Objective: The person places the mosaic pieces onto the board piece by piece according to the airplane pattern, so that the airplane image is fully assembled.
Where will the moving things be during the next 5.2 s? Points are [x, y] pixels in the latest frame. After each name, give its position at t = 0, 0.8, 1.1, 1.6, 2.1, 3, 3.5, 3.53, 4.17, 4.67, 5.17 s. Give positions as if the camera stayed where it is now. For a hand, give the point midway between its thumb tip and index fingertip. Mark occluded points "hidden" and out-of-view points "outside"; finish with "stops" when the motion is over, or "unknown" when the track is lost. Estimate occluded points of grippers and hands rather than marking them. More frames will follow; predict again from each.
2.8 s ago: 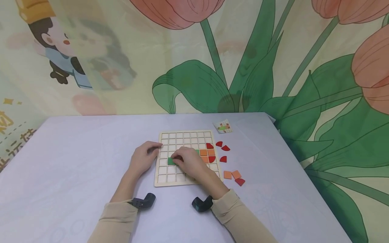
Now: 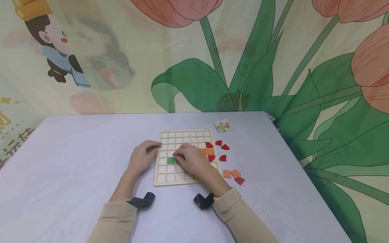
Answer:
red quarter-circle tile: [225, 147] [225, 147] [225, 147] [225, 147] [225, 147] [224, 147] [210, 143] [208, 143] [184, 147] [174, 151] [173, 152]
right hand: [172, 158] [168, 162] [173, 158] [208, 146] [223, 148] [222, 146] [208, 144] [206, 144] [181, 149] [168, 152] [167, 153]

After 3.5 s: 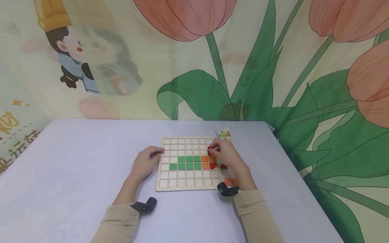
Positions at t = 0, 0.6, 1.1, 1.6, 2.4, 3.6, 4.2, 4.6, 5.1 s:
red quarter-circle tile: [210, 149] [187, 153] [177, 156] [175, 157] [174, 160] stops
right hand: [208, 151] [183, 155] [171, 157] [170, 158] [171, 159] [173, 160] [173, 160] [191, 148] [215, 148]

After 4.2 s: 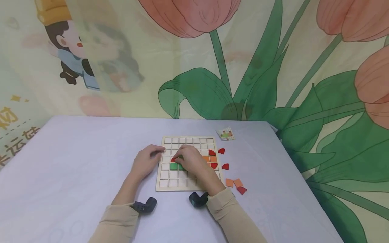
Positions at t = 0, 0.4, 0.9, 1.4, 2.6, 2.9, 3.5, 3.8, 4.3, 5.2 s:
red quarter-circle tile: [221, 151] [221, 151] [221, 151] [220, 151] [221, 152] [223, 151] [223, 151] [223, 151] [216, 144] [165, 165]
right hand: [173, 159] [192, 147] [217, 148] [218, 152] [219, 154] [221, 153] [222, 153] [223, 152] [215, 143] [165, 163]

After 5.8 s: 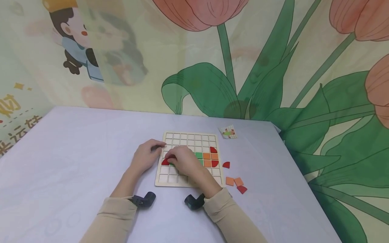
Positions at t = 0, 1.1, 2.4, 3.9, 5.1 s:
orange square tile: hidden hidden [239, 181] [235, 173] [191, 150]
right hand: [165, 160] [165, 165] [228, 165] [232, 172] [190, 149]

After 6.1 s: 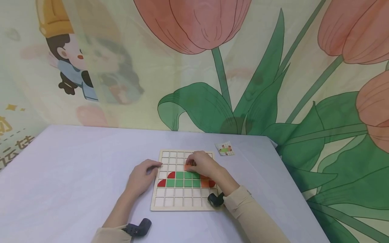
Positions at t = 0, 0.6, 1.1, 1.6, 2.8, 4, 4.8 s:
red quarter-circle tile: [224, 183] [224, 183] [224, 184] [224, 184] [218, 165] [187, 161] [188, 161]
right hand: [185, 169] [202, 169] [223, 187] [222, 187] [217, 164] [186, 158] [187, 159]

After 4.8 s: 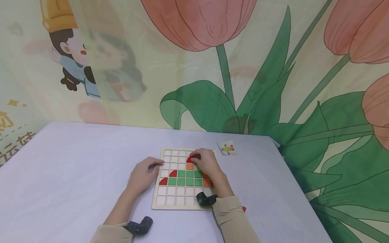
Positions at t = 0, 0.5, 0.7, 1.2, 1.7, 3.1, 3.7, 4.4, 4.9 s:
orange square tile: hidden hidden hidden hidden hidden [230, 199] [197, 190] [191, 190] [190, 189]
right hand: [189, 158] [189, 159] [189, 159] [189, 159] [193, 159] [231, 202] [197, 192] [190, 191] [190, 191]

